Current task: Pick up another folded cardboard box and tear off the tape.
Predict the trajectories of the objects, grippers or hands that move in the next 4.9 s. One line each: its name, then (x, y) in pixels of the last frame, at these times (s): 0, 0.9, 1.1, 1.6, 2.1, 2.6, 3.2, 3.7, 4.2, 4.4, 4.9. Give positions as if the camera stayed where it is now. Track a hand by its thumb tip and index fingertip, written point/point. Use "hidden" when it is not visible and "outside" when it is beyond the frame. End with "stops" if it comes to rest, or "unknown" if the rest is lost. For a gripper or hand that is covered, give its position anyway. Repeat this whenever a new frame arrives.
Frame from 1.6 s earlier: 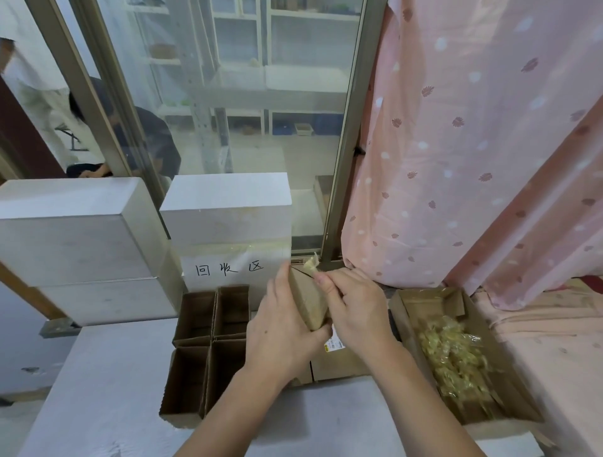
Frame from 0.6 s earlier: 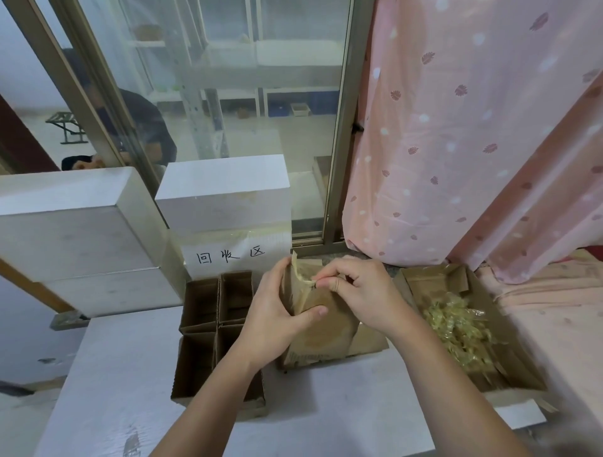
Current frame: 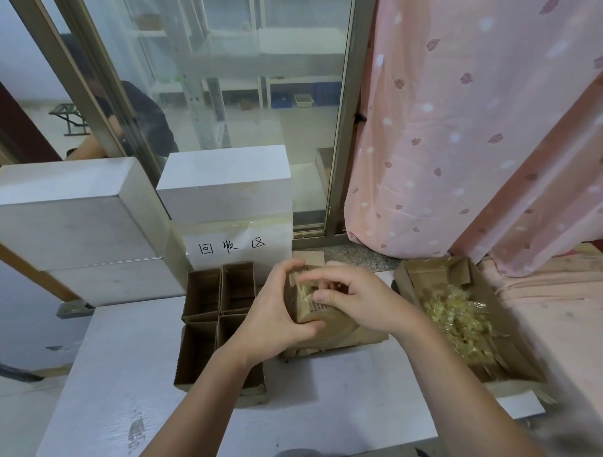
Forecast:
small printed cardboard box: (316, 309) (303, 303) (300, 296) (295, 280) (292, 284) (296, 285) (293, 279) (301, 276) (301, 279) (306, 287) (308, 293)
crumpled strip of yellowish tape: (306, 285) (300, 273) (305, 271) (327, 266) (309, 271) (316, 271) (313, 263) (334, 247) (318, 240) (330, 236) (328, 239)
left hand: (323, 324)/(306, 262) (311, 316)/(283, 258) (309, 312)/(283, 254) (297, 311)/(272, 257) (296, 314)/(274, 261) (300, 316)/(275, 263) (303, 309)/(276, 260) (310, 309)/(276, 259) (307, 302)/(264, 254) (305, 306)/(266, 260) (297, 300)/(264, 258)
right hand: (313, 293)/(295, 276) (308, 269)/(312, 264) (310, 269)/(305, 266) (329, 269)/(325, 267) (308, 272)/(314, 268) (325, 262)/(320, 260) (318, 266)/(310, 260) (341, 255)/(335, 258) (331, 254)/(335, 245) (342, 249)/(336, 250) (349, 254)/(345, 264)

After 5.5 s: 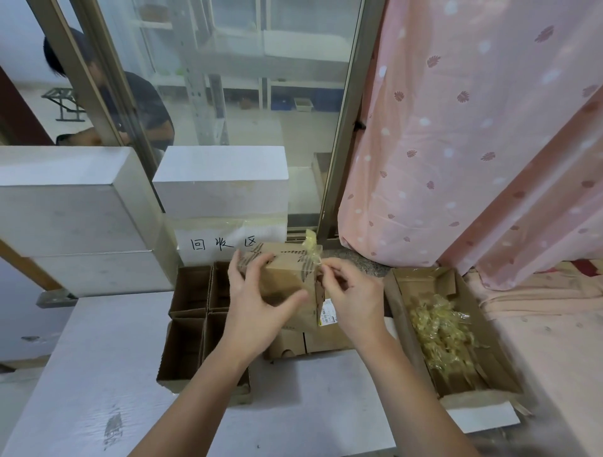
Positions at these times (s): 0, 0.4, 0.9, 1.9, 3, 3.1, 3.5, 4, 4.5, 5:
small printed cardboard box: (283, 281) (282, 280) (304, 315) (299, 323) (304, 335) (305, 336) (321, 337) (333, 331) (320, 292) (289, 286)
crumpled strip of yellowish tape: (311, 245) (307, 260) (308, 279) (302, 282) (313, 288) (316, 293) (318, 285) (338, 289) (339, 270) (322, 272)
left hand: (307, 294)/(278, 253) (307, 308)/(272, 261) (310, 308)/(294, 272) (297, 295)/(289, 272) (305, 309)/(294, 281) (304, 309)/(293, 282) (325, 316)/(299, 278) (341, 313)/(327, 279) (347, 316)/(324, 256) (309, 299)/(278, 256)
right hand: (326, 269)/(322, 261) (301, 286)/(306, 263) (302, 284)/(298, 271) (307, 286)/(297, 281) (318, 290)/(302, 271) (319, 300)/(303, 275) (324, 293)/(316, 271) (339, 296)/(333, 284) (345, 271)/(337, 263) (327, 266)/(314, 263)

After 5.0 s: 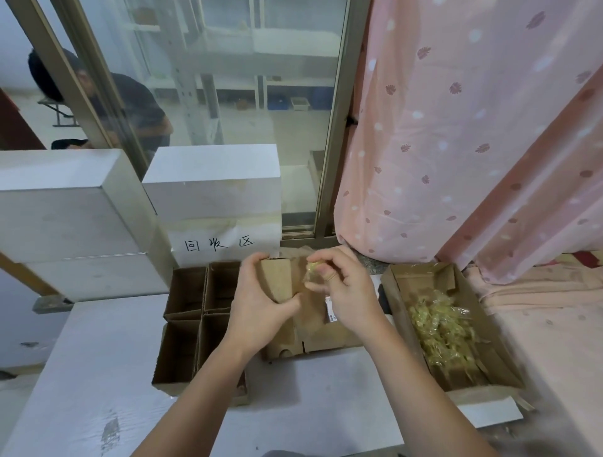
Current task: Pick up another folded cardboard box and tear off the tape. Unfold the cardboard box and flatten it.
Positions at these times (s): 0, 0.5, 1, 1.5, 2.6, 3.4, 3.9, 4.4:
small printed cardboard box: (281, 285) (272, 292) (344, 314) (381, 315) (402, 326) (378, 320) (336, 297) (324, 322)
crumpled strip of yellowish tape: (314, 269) (294, 277) (369, 294) (401, 309) (438, 346) hidden hidden hidden
left hand: (302, 298)/(269, 255) (294, 300)/(261, 258) (361, 321)/(337, 276) (403, 317)/(368, 282) (418, 334)/(384, 293) (403, 331)/(367, 289) (339, 328)/(332, 308) (335, 350)/(314, 303)
right hand: (320, 264)/(305, 261) (296, 290)/(288, 263) (365, 301)/(371, 279) (408, 316)/(394, 293) (428, 351)/(431, 358) (403, 313)/(394, 287) (352, 325)/(349, 281) (330, 331)/(334, 298)

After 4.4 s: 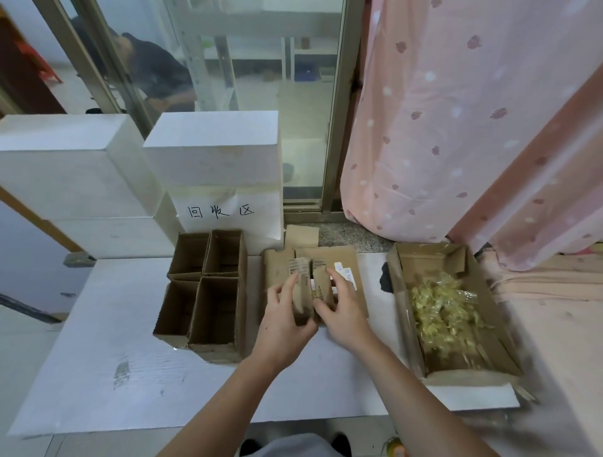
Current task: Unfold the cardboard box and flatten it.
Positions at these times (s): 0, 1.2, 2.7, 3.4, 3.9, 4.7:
small printed cardboard box: (309, 290) (316, 270) (306, 286) (310, 293) (311, 286) (313, 302)
left hand: (316, 318)/(299, 272) (315, 301)/(313, 265) (283, 306)/(282, 260) (275, 287)/(283, 258) (300, 306)/(276, 248) (298, 303)/(279, 262)
right hand: (314, 299)/(322, 269) (309, 311)/(339, 266) (338, 299)/(332, 257) (328, 325)/(350, 260) (331, 294)/(371, 246) (330, 324)/(352, 264)

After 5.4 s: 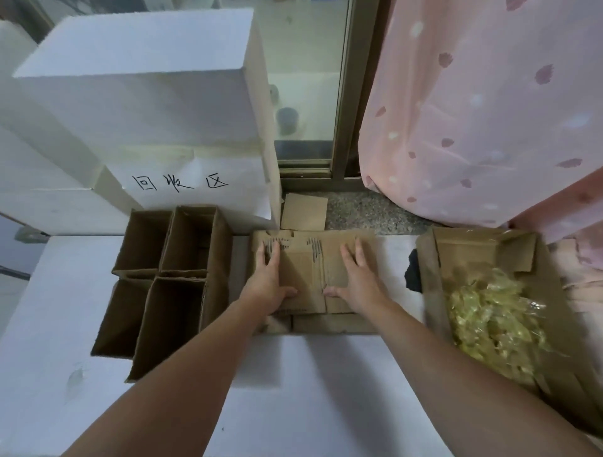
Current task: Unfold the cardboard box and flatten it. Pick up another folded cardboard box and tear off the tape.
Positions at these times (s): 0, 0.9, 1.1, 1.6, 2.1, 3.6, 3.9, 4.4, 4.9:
open cardboard box with taped bottom: (122, 318) (122, 318) (122, 318) (122, 318) (122, 318) (89, 332) (31, 349) outside (160, 324)
left hand: (294, 290)/(274, 240) (304, 302)/(295, 253) (305, 294)/(295, 261) (148, 334)/(142, 288) (69, 382)/(81, 328) (58, 378)/(80, 334) outside/(19, 343) outside (119, 359)/(106, 264)
right hand: (324, 290)/(344, 242) (323, 293)/(321, 261) (337, 286)/(324, 257) (182, 317)/(179, 271) (95, 373)/(100, 319) (57, 399)/(98, 344) outside/(31, 360) outside/(3, 345) (131, 385)/(230, 295)

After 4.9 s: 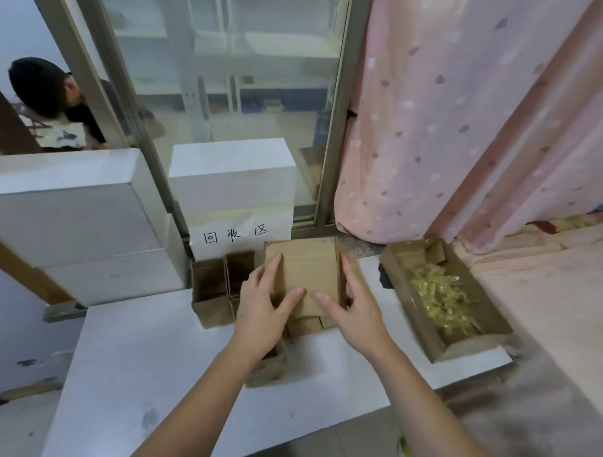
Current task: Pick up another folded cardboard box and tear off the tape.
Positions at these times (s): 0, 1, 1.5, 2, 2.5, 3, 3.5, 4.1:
open cardboard box with taped bottom: (303, 278) (338, 258) (341, 248) (352, 253) (361, 256) (361, 260) (359, 260) (357, 257)
left hand: (300, 288)/(278, 251) (343, 292)/(312, 230) (354, 274)/(318, 242) (351, 253)/(334, 242) (355, 239)/(337, 214) (358, 242)/(340, 214) (370, 257)/(344, 215) (365, 249)/(347, 208)
right hand: (315, 290)/(339, 252) (364, 255)/(364, 236) (372, 254)/(374, 229) (363, 256)/(369, 218) (361, 241)/(363, 220) (370, 221)/(364, 231) (369, 223)/(367, 240) (367, 223)/(363, 232)

